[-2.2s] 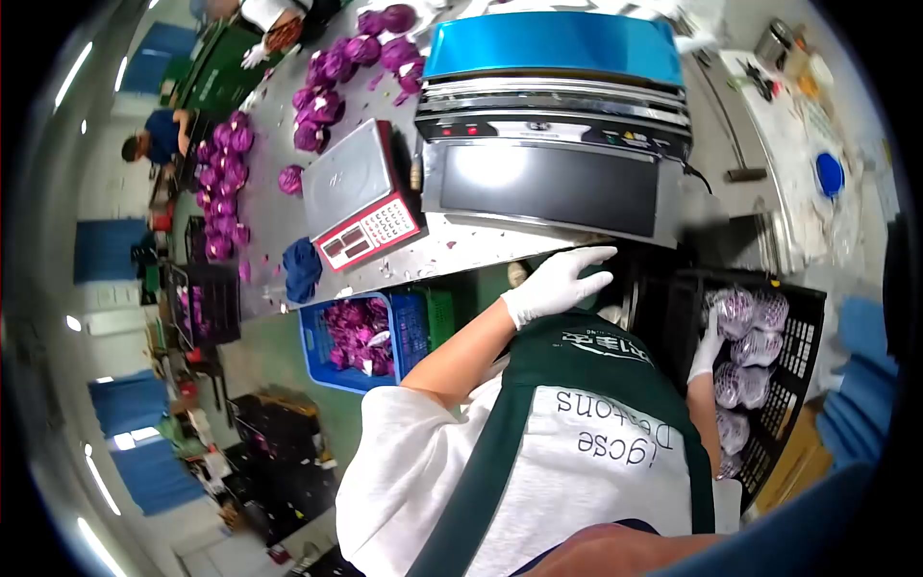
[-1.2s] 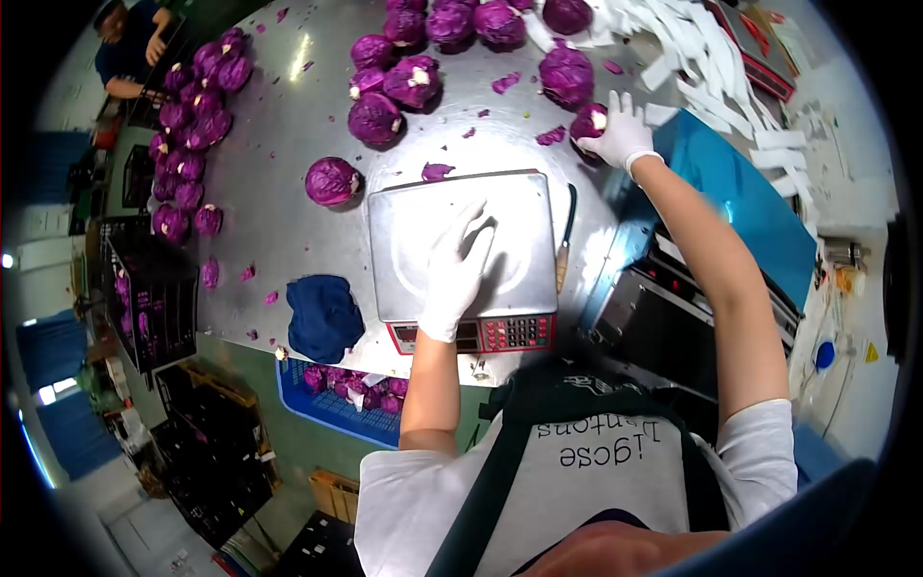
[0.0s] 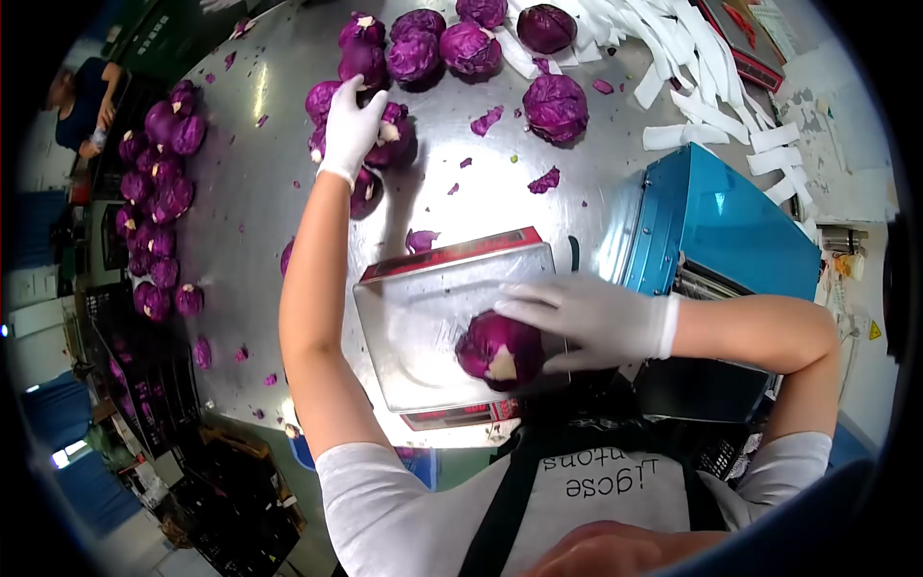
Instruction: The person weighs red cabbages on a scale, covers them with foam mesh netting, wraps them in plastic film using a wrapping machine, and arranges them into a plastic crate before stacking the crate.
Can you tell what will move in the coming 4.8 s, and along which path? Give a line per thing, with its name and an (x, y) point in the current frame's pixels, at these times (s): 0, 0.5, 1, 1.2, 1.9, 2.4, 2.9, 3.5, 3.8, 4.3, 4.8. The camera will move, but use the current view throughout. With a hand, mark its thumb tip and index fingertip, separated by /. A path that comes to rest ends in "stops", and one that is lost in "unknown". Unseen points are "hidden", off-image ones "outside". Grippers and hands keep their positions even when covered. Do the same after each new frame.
crinkled red cabbage: (414, 55) (411, 53) (433, 119) (432, 186) (413, 461) (416, 387) stops
white foam mesh sleeve: hidden (651, 81) (635, 67) (601, 73) (523, 528) (585, 442) (595, 471) (658, 504) (750, 476) (646, 526) (586, 523)
left hand: (381, 93)/(360, 77) (430, 71)/(397, 37) (448, 109)/(418, 87) (456, 212)/(399, 156) (319, 476)/(266, 453) (406, 413)/(377, 380) (471, 498)/(431, 467) (658, 517)/(665, 500) (661, 527)/(682, 500) (588, 526)/(592, 518) (543, 524)/(580, 515)
right hand: (555, 354)/(510, 298) (663, 92)/(654, 76) (643, 71)/(642, 59) (609, 86)/(590, 65) (427, 509)/(427, 483) (539, 391)/(537, 366) (662, 445)/(637, 385) (714, 468)/(724, 424) (747, 428)/(736, 415) (642, 485)/(630, 483) (640, 493)/(616, 495)

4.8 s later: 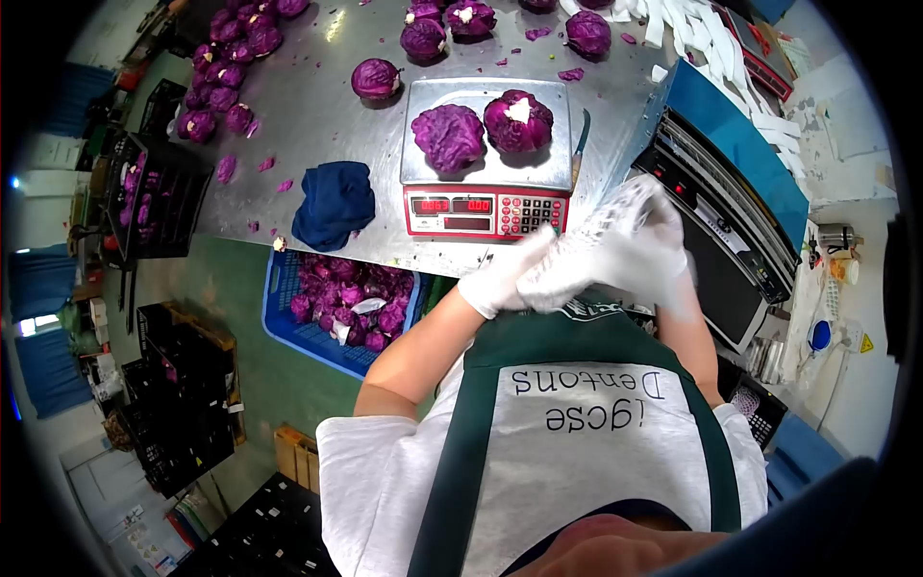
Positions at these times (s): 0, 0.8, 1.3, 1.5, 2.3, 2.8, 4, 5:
red cabbage with white stem: (518, 123) (518, 123) (539, 152) (562, 242) (539, 145) (511, 123) (515, 117) (788, 146)
crinkled red cabbage: (448, 137) (448, 137) (469, 165) (486, 254) (468, 151) (449, 123) (455, 121) (772, 171)
white foam mesh sleeve: (598, 245) (513, 161) (503, 158) (523, 244) (503, 145) (480, 128) (486, 123) (779, 159)
left hand: (552, 227)/(590, 239) (460, 162)/(449, 154) (431, 146)/(448, 151) (457, 206)/(486, 213) (449, 184)/(472, 167) (416, 120)/(405, 103) (404, 96)/(414, 88) (774, 106)/(774, 114)
right hand: (649, 191)/(627, 190) (575, 147)/(584, 136) (560, 121)/(538, 131) (583, 191)/(560, 197) (543, 195)/(524, 173) (539, 130)/(543, 128) (532, 123)/(545, 95) (790, 179)/(779, 191)

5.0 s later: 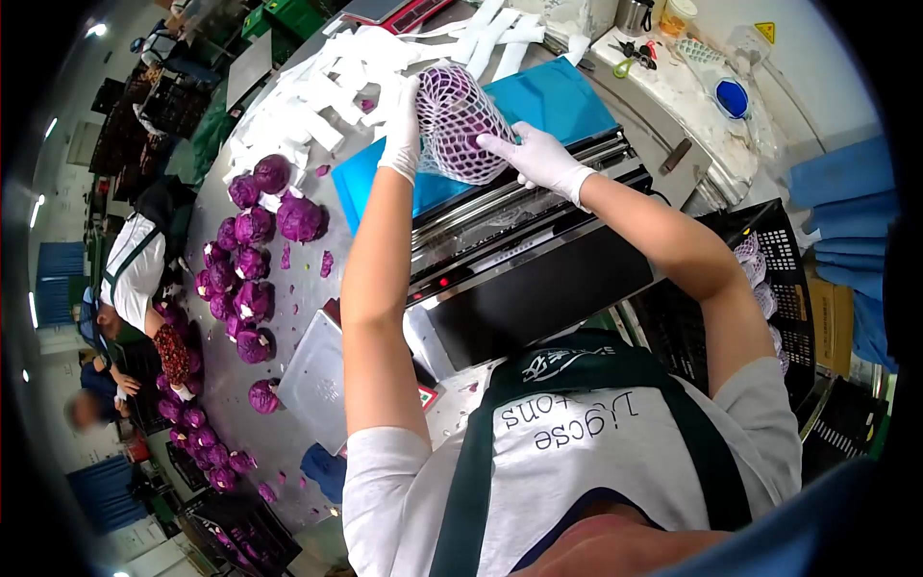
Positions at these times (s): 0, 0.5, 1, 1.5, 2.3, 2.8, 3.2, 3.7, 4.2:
red cabbage with white stem: (450, 101) (448, 100) (448, 100) (441, 93) (533, 326) (528, 341) (537, 360) (565, 331) (629, 484)
crinkled red cabbage: (470, 149) (478, 141) (478, 141) (466, 133) (553, 372) (550, 382) (553, 410) (577, 385) (589, 496)
white foam mesh sleeve: (461, 125) (464, 121) (464, 121) (453, 114) (543, 349) (541, 362) (547, 386) (571, 358) (607, 489)
clear plastic film sheet: hidden (506, 204) (508, 175) (482, 185) (544, 334) (537, 350) (543, 375) (572, 352) (604, 466)
left hand: (406, 81)/(422, 76) (414, 235)/(439, 220) (320, 205)/(337, 218) (419, 115)/(444, 99) (489, 322)/(535, 359) (468, 374)/(489, 373) (403, 394)/(421, 403) (565, 333)/(581, 333) (570, 371)/(590, 382)
right hand: (476, 147)/(505, 139) (573, 175)/(557, 176) (632, 104)/(618, 112) (504, 135)/(467, 91) (571, 313)/(582, 347) (606, 307)/(590, 311) (656, 281)/(646, 292) (626, 337)/(622, 347) (591, 517)/(591, 509)

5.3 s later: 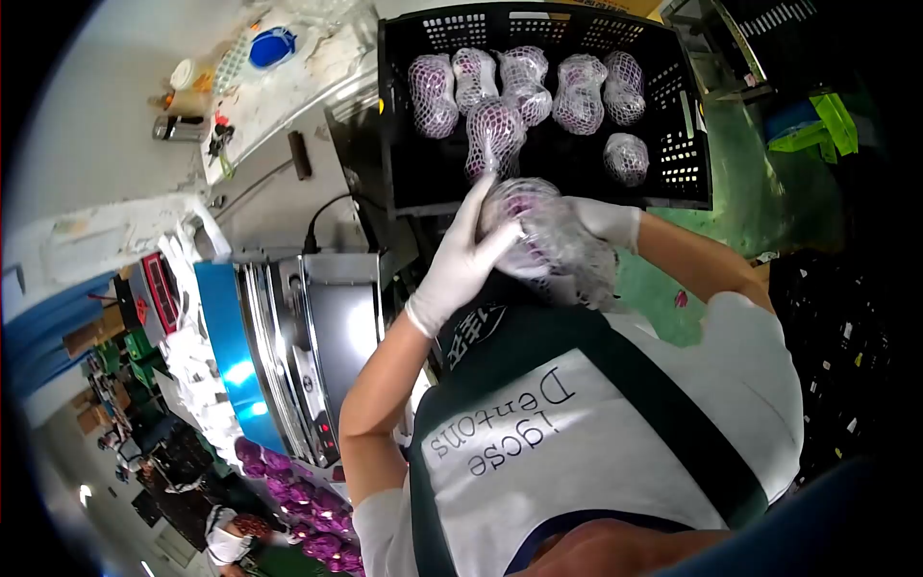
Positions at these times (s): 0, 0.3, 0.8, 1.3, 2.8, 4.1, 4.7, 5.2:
red cabbage with white stem: (525, 216) (595, 68) (508, 85) (440, 165) hidden hidden hidden hidden
crinkled red cabbage: (565, 263) (604, 135) (517, 133) (445, 199) hidden hidden hidden hidden
white foam mesh sleeve: (544, 238) (599, 101) (512, 107) (442, 181) hidden hidden hidden hidden
clear plastic film sheet: (544, 238) (599, 116) (513, 112) (442, 181) hidden hidden hidden hidden
wrapped netted cabbage pack: (495, 137) (496, 131) (441, 136) (392, 182) hidden hidden hidden hidden
small red cabbage: hidden hidden hidden hidden (337, 525) (388, 524) stops
red cabbage with white stem: hidden hidden hidden hidden (292, 485) (366, 506) stops
white foam mesh sleeve: hidden hidden hidden hidden hidden (210, 407) (289, 475) (428, 546)
left hand: (511, 219)/(487, 175) (514, 143)/(451, 123) (458, 143)/(400, 128) (439, 221)/(410, 192) (327, 529)/(333, 531) (371, 554)/(368, 556) (366, 546)/(355, 533) (406, 547)/(402, 541)
right hand: (541, 227)/(523, 226) (600, 134)/(577, 132) (525, 135)/(517, 119) (540, 147)/(525, 137) (299, 492)/(282, 494) (211, 417)/(208, 411) (249, 569)/(246, 568) (390, 541)/(386, 541)

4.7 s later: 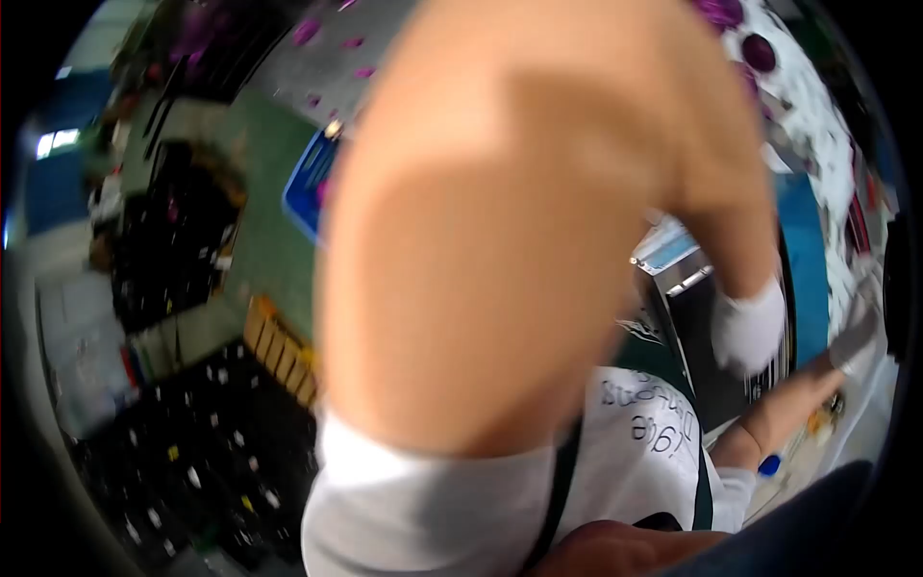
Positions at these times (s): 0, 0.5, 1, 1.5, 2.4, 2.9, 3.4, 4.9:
small red cabbage: (592, 118) (592, 118) (592, 118) (592, 118) (584, 132) (576, 162) (578, 184) (590, 147)
red cabbage with white stem: (649, 149) (649, 149) (649, 149) (649, 149) (650, 162) (642, 185) (651, 210) (632, 190)
white foam mesh sleeve: (781, 232) (625, 363) (569, 282) (627, 246) (618, 147) (612, 171) (616, 195) (608, 173)
left hand: (726, 368)/(735, 356) (627, 254)/(634, 250) (601, 203)/(616, 230) (599, 196)/(619, 209) (573, 98)/(576, 96) (560, 120)/(575, 132) (566, 205)/(587, 199) (529, 84)/(537, 77)

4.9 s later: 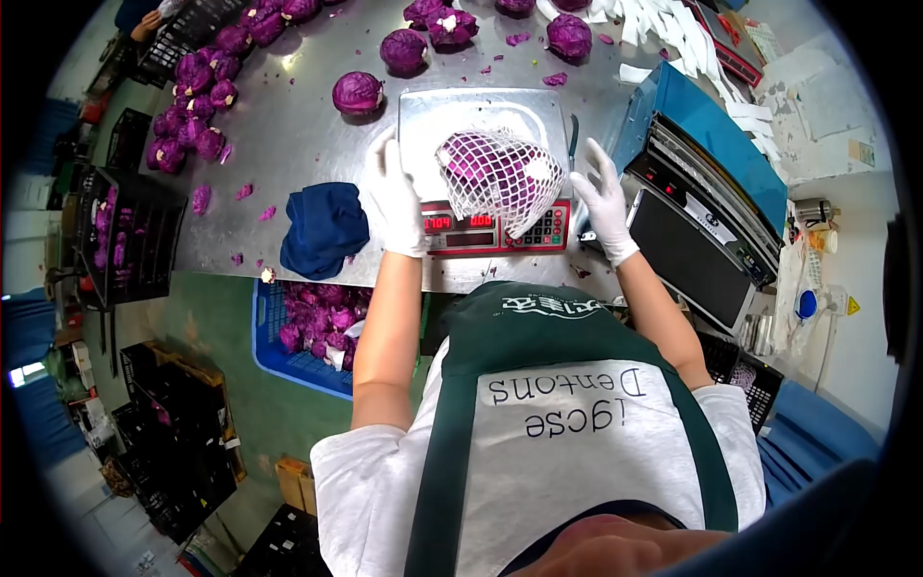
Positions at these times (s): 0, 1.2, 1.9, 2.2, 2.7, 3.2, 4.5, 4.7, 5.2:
small red cabbage: (470, 164) (683, 105) (727, 124) (727, 124) (727, 124) (727, 124) (780, 196) (743, 249) (698, 260)
red cabbage with white stem: (526, 176) (714, 163) (746, 162) (746, 162) (746, 162) (746, 162) (789, 224) (737, 286) (689, 297)
white foam mesh sleeve: (499, 176) (699, 139) (737, 145) (737, 145) (737, 145) (737, 145) (789, 212) (743, 270) (697, 278)
clear plastic film sheet: hidden hidden (742, 195) (736, 199) (759, 191) (793, 199) (794, 212) (748, 270) (701, 279)
left hand: (395, 144)/(399, 135) (709, 111)/(690, 76) (716, 129)/(727, 129) (693, 163)/(704, 170) (706, 153)/(703, 154) (760, 140)/(756, 140) (783, 213)/(773, 196) (736, 236)/(719, 257) (673, 242)/(667, 278)
right hand: (571, 178)/(590, 142) (718, 177)/(728, 155) (774, 225)/(770, 212) (762, 231)/(759, 229) (795, 240)/(790, 237) (823, 256)/(820, 258) (798, 252)/(787, 222) (778, 282)/(762, 309) (739, 304)/(710, 313)

